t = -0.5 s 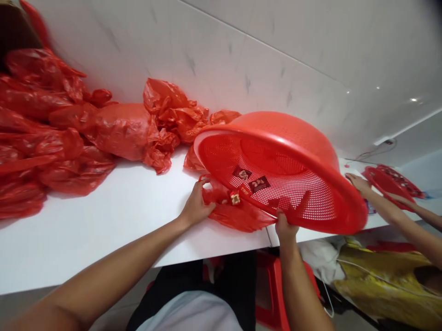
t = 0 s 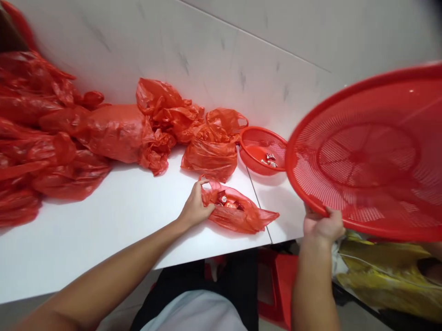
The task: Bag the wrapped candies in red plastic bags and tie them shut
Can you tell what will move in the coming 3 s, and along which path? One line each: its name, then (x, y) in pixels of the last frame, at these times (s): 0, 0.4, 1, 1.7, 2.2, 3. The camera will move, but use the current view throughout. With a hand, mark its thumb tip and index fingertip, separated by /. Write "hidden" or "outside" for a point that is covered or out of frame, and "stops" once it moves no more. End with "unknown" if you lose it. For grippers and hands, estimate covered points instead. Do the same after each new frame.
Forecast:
red plastic bag: (236, 211) (236, 211) (235, 212) (244, 208) (252, 232) (236, 237)
large red plastic colander: (373, 156) (333, 201) stops
bunch of wrapped candies: (229, 200) (227, 201) (229, 204) (241, 202) hidden hidden
left hand: (211, 203)/(210, 182) (214, 197)/(211, 184) (211, 193)/(207, 179) (231, 168)/(224, 165) (278, 197)/(282, 186) (255, 197)/(257, 209)
right hand: (324, 209)/(331, 207) (324, 212)/(322, 212) (276, 219)/(284, 216) (293, 202)/(288, 202) (247, 191)/(243, 188) (255, 206)/(244, 202)

